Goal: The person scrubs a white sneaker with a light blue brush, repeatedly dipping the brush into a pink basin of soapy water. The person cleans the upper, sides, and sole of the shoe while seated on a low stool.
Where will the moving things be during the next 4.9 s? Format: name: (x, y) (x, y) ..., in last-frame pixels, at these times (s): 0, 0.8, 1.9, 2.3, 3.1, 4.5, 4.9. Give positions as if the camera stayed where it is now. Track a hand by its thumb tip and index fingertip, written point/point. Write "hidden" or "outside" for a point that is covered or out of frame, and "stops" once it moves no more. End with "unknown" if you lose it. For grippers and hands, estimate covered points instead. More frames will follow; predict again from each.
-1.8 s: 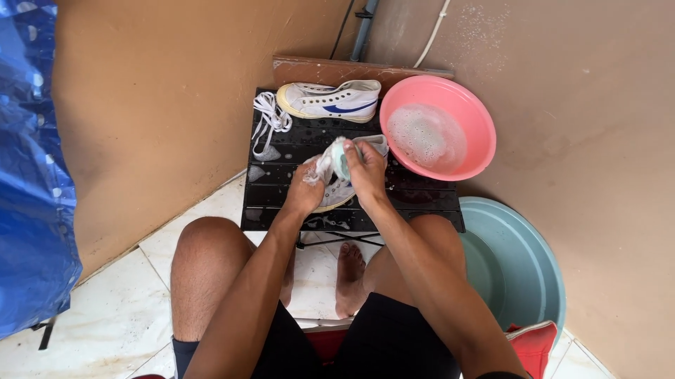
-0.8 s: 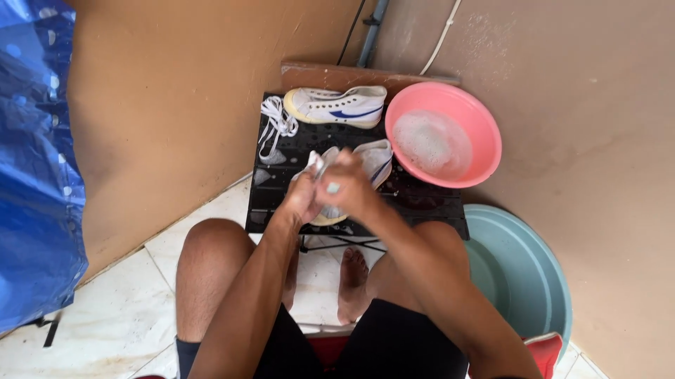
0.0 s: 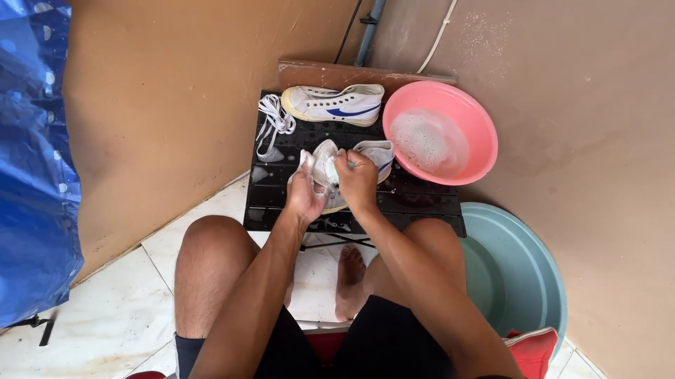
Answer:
light blue scrub brush: (334, 168) (321, 185) (334, 173) (344, 167) (340, 175) (365, 146) (379, 158)
left hand: (310, 157)/(318, 153) (305, 161)/(310, 157) (333, 186)/(338, 177) (339, 184)/(337, 168) (341, 190)/(343, 177) (350, 170)/(341, 152) (330, 144)/(322, 125)
right hand: (337, 156)/(340, 173) (319, 165)/(322, 180) (331, 156)/(337, 170) (334, 159)/(340, 169) (336, 160)/(342, 171) (371, 124)/(371, 146) (387, 144)/(384, 147)

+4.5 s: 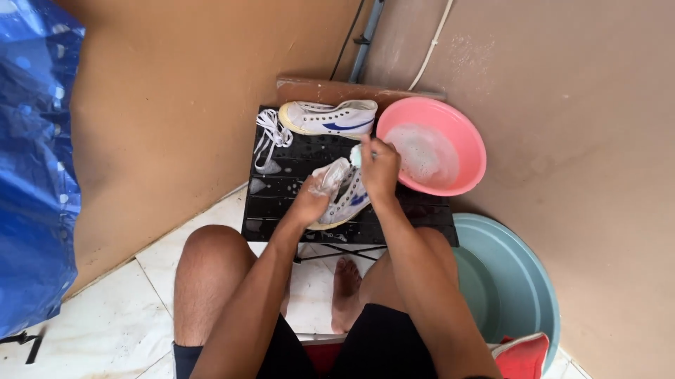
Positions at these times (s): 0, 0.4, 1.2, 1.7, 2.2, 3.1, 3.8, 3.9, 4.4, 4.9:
white sneaker with blue stripe: (344, 193) (343, 188) (340, 186) (345, 188) (326, 181) (327, 179) (327, 184) (329, 182) (327, 184) (319, 193)
light blue scrub brush: (359, 156) (372, 167) (404, 141) (411, 164) (384, 161) (351, 191) (335, 208) (346, 191) (341, 200) (361, 180)
left hand: (344, 179)/(336, 162) (325, 154)/(317, 135) (301, 198)/(322, 160) (336, 177)/(331, 156) (320, 182)/(300, 181) (318, 173)/(317, 175) (330, 174)/(322, 181) (328, 174)/(322, 183) (326, 175)/(321, 180) (330, 199)/(331, 190)
right hand: (364, 134)/(365, 156) (379, 154)/(377, 156) (398, 141)/(402, 140) (407, 167)/(414, 163) (383, 158)/(386, 157) (345, 195)/(350, 193) (330, 206)/(329, 204) (335, 198)/(334, 196) (336, 203)/(337, 200) (353, 181)/(361, 180)

